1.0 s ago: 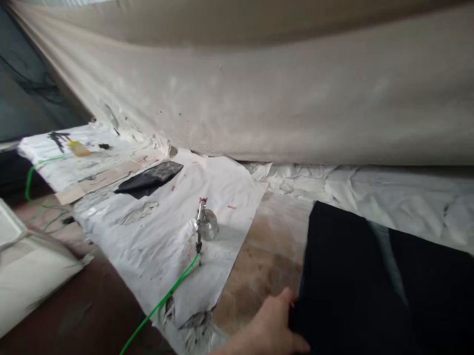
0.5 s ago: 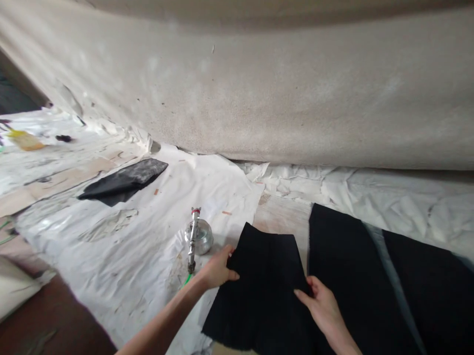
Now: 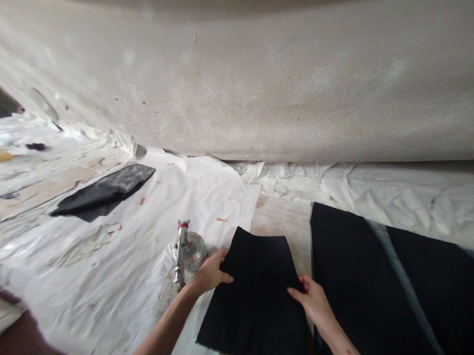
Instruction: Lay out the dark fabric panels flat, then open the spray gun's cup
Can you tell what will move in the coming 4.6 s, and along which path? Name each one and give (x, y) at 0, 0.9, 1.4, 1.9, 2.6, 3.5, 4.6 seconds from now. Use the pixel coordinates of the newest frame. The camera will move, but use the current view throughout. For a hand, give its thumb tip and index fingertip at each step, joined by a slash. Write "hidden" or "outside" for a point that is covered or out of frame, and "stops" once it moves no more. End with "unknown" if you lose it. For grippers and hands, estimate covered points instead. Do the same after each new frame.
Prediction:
black fabric panel: (256, 294) (251, 296) (253, 287) (256, 277) stops
right hand: (291, 288)/(291, 283) (287, 286)/(289, 277) (318, 318)/(324, 305) unknown

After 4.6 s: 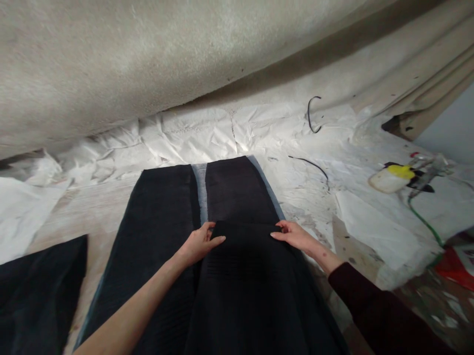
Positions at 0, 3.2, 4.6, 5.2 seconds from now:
black fabric panel: (252, 291) outside outside outside

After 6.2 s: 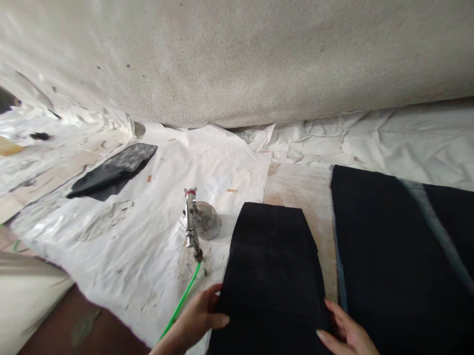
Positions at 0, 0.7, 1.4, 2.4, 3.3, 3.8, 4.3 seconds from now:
black fabric panel: (270, 308) (272, 315) (270, 313) (272, 309) (270, 301) outside (265, 348)
left hand: (228, 326)/(234, 292) (229, 314)/(225, 287) (221, 305)/(217, 280) (233, 286)/(226, 260) (234, 288)/(227, 261) (222, 312)/(221, 283) outside
right hand: (320, 324)/(316, 300) (324, 330)/(320, 297) (320, 289)/(319, 279) (301, 256)/(304, 257) (302, 256)/(305, 256) (305, 280)/(307, 272) outside/(275, 351)

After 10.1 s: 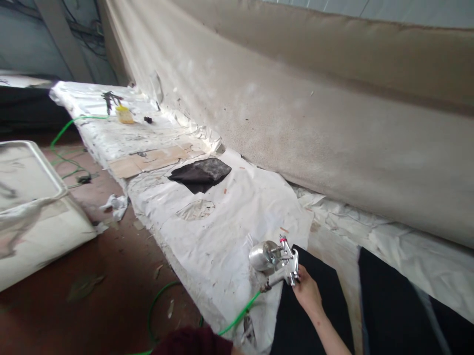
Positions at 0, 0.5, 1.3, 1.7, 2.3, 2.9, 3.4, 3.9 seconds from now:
metal spray gun with green hose: (289, 262) (288, 262) (282, 250) (282, 244) (288, 239) (295, 245) (312, 290) outside
metal spray gun cup: (263, 257) (262, 254) (260, 253) (261, 251) (264, 252) (260, 264) (245, 298) outside
right hand: (294, 277)/(292, 266) (271, 263)/(275, 240) (262, 252)/(268, 236) (261, 252)/(266, 236) (270, 252)/(267, 236) (268, 266)/(267, 240) (268, 310)/(270, 263) outside/(266, 327)

